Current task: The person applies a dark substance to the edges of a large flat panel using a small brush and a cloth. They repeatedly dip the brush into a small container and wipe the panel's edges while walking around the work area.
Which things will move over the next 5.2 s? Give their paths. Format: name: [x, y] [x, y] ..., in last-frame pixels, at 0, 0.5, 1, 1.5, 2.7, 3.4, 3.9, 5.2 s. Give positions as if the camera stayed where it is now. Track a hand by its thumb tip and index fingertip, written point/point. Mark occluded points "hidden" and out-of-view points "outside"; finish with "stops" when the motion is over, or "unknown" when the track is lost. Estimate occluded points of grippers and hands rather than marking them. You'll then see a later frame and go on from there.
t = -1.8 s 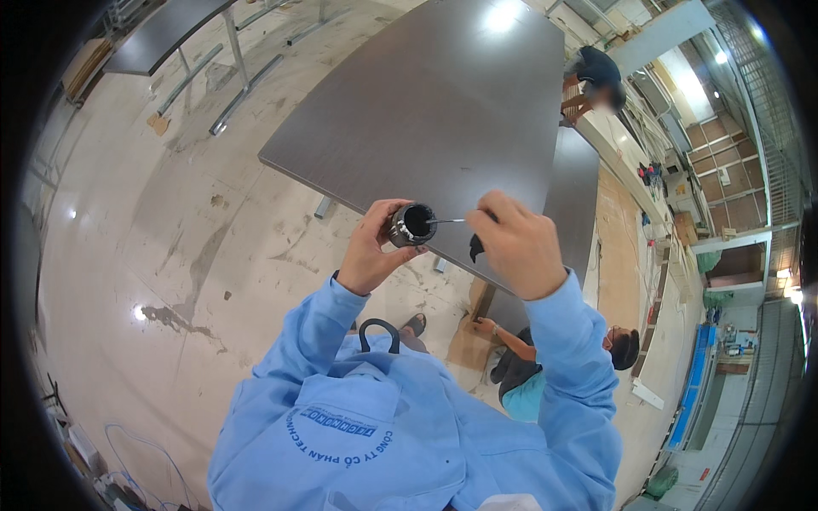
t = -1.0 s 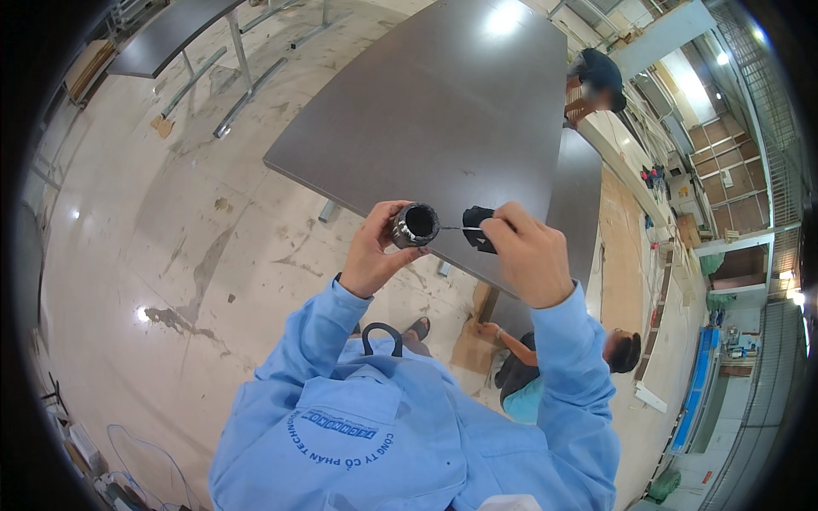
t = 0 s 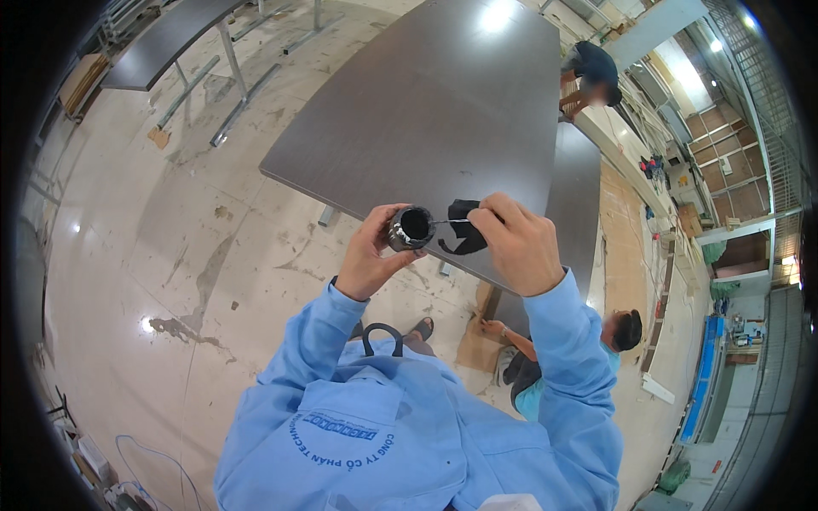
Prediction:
small jar of dark paint: [410, 229] [410, 230] [390, 227] [369, 229] [418, 253] [420, 252] [482, 287] [536, 246]
small thin brush: [454, 221] [445, 225] [451, 226] [446, 252] [465, 283] [471, 289] [537, 327] [550, 183]
black cloth rag: [464, 227] [475, 203] [481, 219] [451, 275] [467, 304] [478, 312] [542, 343] [569, 188]
left hand: [422, 256]/[412, 208] [420, 258]/[412, 211] [402, 252]/[393, 208] [375, 250]/[371, 214] [425, 279]/[421, 237] [428, 276]/[422, 233] [489, 305]/[481, 275] [549, 257]/[524, 233]
right hand: [484, 225]/[476, 217] [481, 234]/[473, 229] [478, 232]/[482, 228] [453, 265]/[459, 259] [468, 291]/[471, 285] [476, 300]/[478, 293] [540, 337]/[541, 329] [555, 187]/[555, 185]

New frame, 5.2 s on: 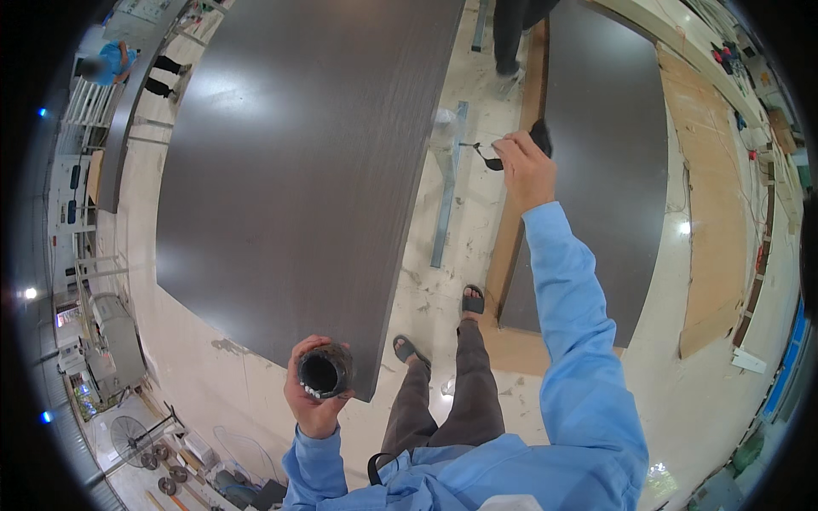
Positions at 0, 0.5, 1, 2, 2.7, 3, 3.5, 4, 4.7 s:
small jar of dark paint: [325, 370] [340, 351] [334, 356] [343, 363] [344, 368] [346, 368] [342, 368] [337, 367] hidden
small thin brush: [483, 146] [466, 100] [447, 162] [440, 193] [444, 179] [445, 158] [426, 223] [441, 198] [425, 252]
black cloth rag: [534, 141] [489, 140] [472, 187] [466, 210] [463, 208] [463, 179] [456, 238] [455, 223] [447, 273]
left hand: [355, 389]/[316, 341] [370, 371]/[329, 324] [369, 375]/[323, 329] [379, 381]/[331, 332] [380, 385]/[332, 338] [383, 388]/[335, 338] [376, 387]/[332, 338] [370, 389]/[326, 340] unknown
right hand: [500, 149]/[498, 146] [480, 110]/[480, 105] [461, 171]/[461, 164] [449, 191]/[447, 185] [448, 178]/[448, 173] [453, 175]/[450, 168] [444, 215]/[442, 207] [451, 211]/[451, 203] [440, 248]/[438, 242]

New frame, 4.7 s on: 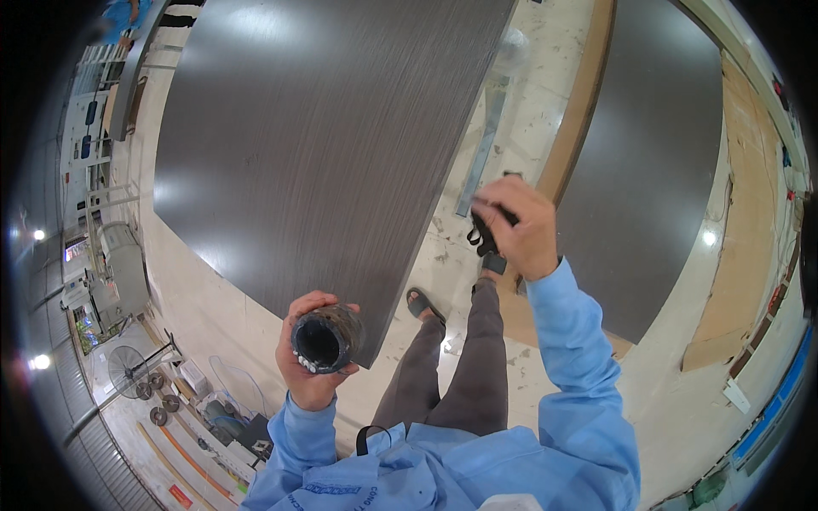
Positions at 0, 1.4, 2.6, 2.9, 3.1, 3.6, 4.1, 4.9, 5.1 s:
small jar of dark paint: hidden [310, 350] [316, 331] [316, 333] [313, 333] [315, 335] [314, 338] [207, 373] [200, 381]
small thin brush: [465, 197] [465, 215] [498, 89] [496, 104] [482, 149] [483, 147] [474, 208] [303, 381] [236, 383]
black cloth rag: [488, 229] [494, 249] [521, 124] [513, 132] [507, 191] [502, 181] [498, 222] [324, 410] [262, 410]
right hand: [484, 196]/[484, 187] [489, 208]/[483, 202] [514, 93]/[513, 88] [504, 118]/[502, 110] [499, 149]/[497, 141] [497, 178]/[496, 170] [491, 207]/[487, 199] [314, 396]/[313, 392] [246, 394]/[244, 392]

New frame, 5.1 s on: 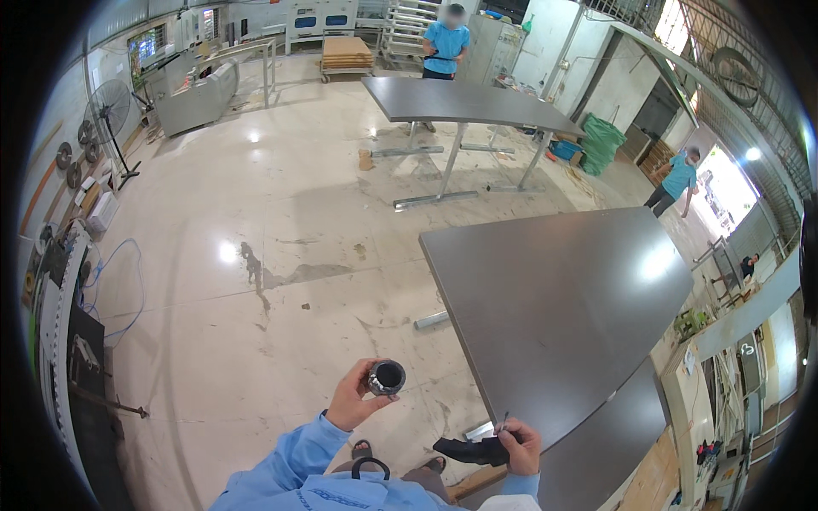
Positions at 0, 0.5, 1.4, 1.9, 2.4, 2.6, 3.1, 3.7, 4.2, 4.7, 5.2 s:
small jar of dark paint: [385, 378] [314, 340] [326, 341] [413, 413] [491, 451] [494, 455] [486, 456] [485, 457] [485, 459] [480, 460] [478, 464]
small thin brush: [504, 423] [451, 362] [462, 431] [550, 484] [569, 432] [563, 427] [557, 433] [567, 427] [543, 441] [569, 426] [554, 436]
black cloth rag: [476, 450] [445, 395] [450, 461] [528, 505] [561, 453] [553, 446] [553, 449] [563, 442] [547, 456] [554, 451] [552, 450]
left hand: [395, 401]/[386, 362] [331, 359]/[313, 324] [337, 361]/[335, 329] [416, 436]/[419, 396] [501, 469]/[485, 430] [506, 472]/[485, 436] [501, 472]/[476, 436] [499, 473]/[475, 437] [499, 476]/[474, 439] [492, 479]/[471, 440] [489, 481]/[471, 441]
right hand: [499, 433]/[500, 431] [448, 376]/[450, 374] [454, 441]/[462, 438] [542, 492]/[546, 493] [567, 442]/[569, 440] [561, 435]/[564, 433] [559, 437]/[562, 435] [565, 436]/[567, 434] [550, 442]/[553, 440] [565, 437]/[566, 435] [554, 441]/[556, 438]

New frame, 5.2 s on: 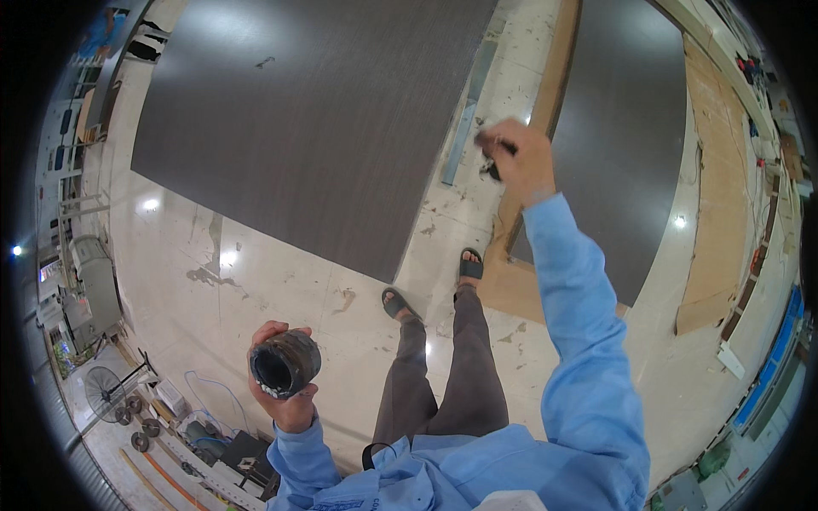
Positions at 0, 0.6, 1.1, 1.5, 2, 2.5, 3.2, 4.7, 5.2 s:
small jar of dark paint: [285, 363] [284, 361] [285, 366] [280, 366] [275, 370] [273, 371] [271, 370] [267, 374] [268, 378]
small thin brush: [474, 135] [470, 134] [455, 169] [449, 187] [464, 159] [443, 218] [437, 231] [441, 224] [425, 267]
black cloth rag: [496, 162] [488, 171] [483, 200] [478, 214] [480, 193] [471, 220] [469, 242] [467, 250] [453, 265]
left hand: [313, 386]/[268, 324] [312, 388]/[269, 326] [311, 391]/[268, 328] [307, 392]/[266, 330] [300, 396]/[262, 334] [299, 395]/[259, 334] [296, 395]/[258, 332] [292, 399]/[255, 339] [292, 405]/[255, 342]
right hand: [483, 143]/[482, 135] [478, 160]/[477, 152] [475, 172]/[470, 164] [470, 180]/[465, 175] [482, 180]/[479, 173] [461, 211]/[458, 205] [460, 224]/[457, 218] [454, 243]/[452, 240] [444, 263]/[441, 259]

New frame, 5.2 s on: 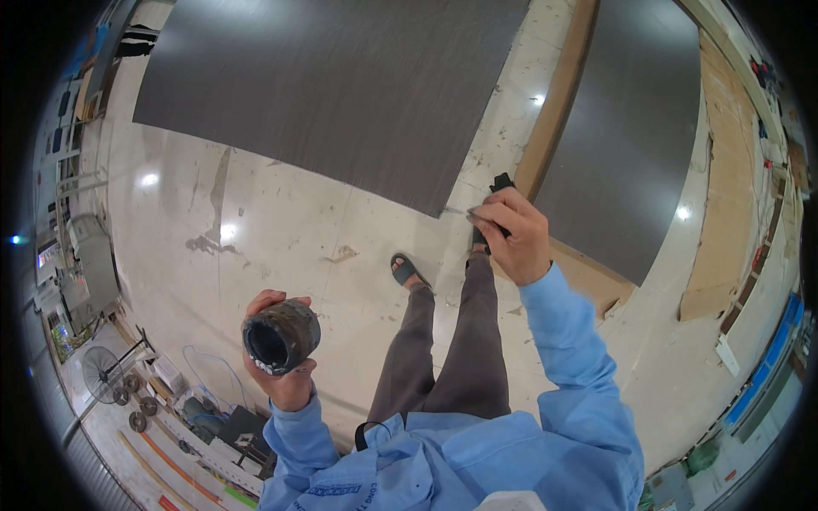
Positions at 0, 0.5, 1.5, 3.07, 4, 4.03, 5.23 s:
small jar of dark paint: [281, 335] [277, 337] [300, 320] [293, 350] [267, 286] [268, 286] [279, 295]
small thin brush: [463, 212] [472, 206] [475, 205] [448, 246] [521, 141] [520, 140] [546, 35]
black cloth rag: [493, 211] [487, 238] [487, 247] [435, 290] [519, 189] [516, 186] [554, 95]
left hand: [312, 366]/[265, 294] [308, 366]/[264, 297] [327, 348]/[290, 284] [325, 374]/[281, 313] [282, 323]/[280, 254] [284, 323]/[281, 254] [301, 332]/[284, 261]
right hand: [483, 209]/[481, 204] [480, 222]/[480, 214] [486, 226]/[485, 221] [442, 263]/[445, 257] [535, 165]/[538, 155] [533, 162]/[536, 152] [561, 57]/[563, 52]

